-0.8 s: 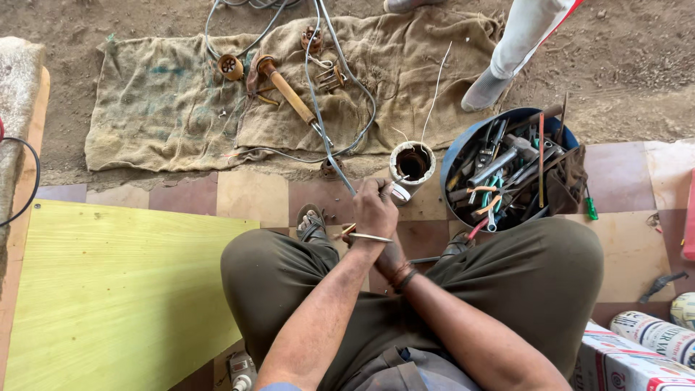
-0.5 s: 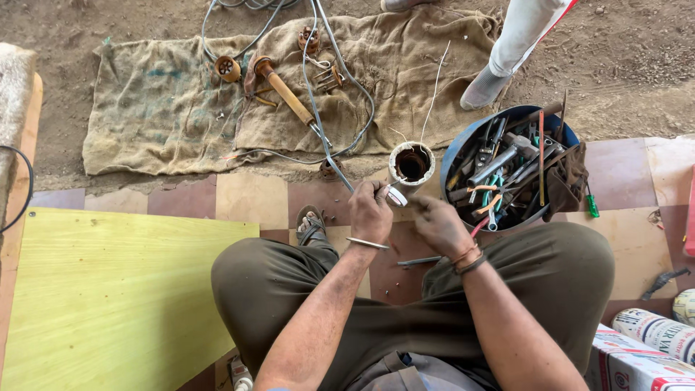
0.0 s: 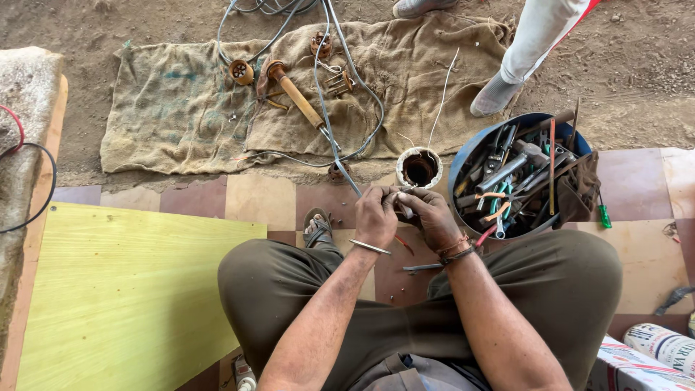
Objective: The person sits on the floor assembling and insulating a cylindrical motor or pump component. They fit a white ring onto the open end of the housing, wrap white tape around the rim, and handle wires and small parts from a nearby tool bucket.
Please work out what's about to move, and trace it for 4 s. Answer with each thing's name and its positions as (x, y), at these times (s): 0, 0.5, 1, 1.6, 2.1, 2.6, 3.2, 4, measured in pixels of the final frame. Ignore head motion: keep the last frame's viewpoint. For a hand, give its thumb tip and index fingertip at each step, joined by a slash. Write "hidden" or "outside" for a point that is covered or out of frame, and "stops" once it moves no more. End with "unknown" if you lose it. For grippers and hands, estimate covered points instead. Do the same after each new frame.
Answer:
white tape roll: (405, 205) (410, 211) (404, 200) (399, 184) (394, 176) (390, 177) (388, 189) hidden
left hand: (392, 194)/(393, 191) (396, 196)/(392, 196) (394, 199)/(392, 195) (395, 195)/(393, 191) (395, 191)/(395, 183) (396, 185)/(394, 184) (389, 183)/(374, 179) (392, 192)/(392, 192)
right hand: (403, 193)/(393, 189) (408, 196)/(402, 200) (426, 182)/(409, 194) (413, 195)/(407, 191) (406, 190)/(404, 187) (406, 192)/(401, 186) (401, 194)/(399, 189) (401, 195)/(394, 190)

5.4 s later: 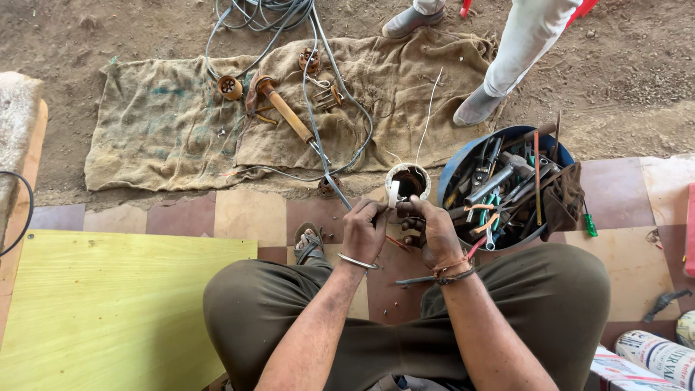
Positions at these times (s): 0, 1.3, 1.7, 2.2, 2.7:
white tape roll: (393, 194) (387, 218) (385, 210) (402, 224) (396, 209)
left hand: (387, 210)/(386, 204) (392, 203)/(389, 218) (388, 207)/(382, 221) (384, 213)/(384, 211) (384, 214)/(386, 209)
right hand: (416, 197)/(400, 205) (401, 206)/(396, 206) (393, 216)/(389, 206) (400, 208)/(391, 210) (421, 197)/(402, 208)

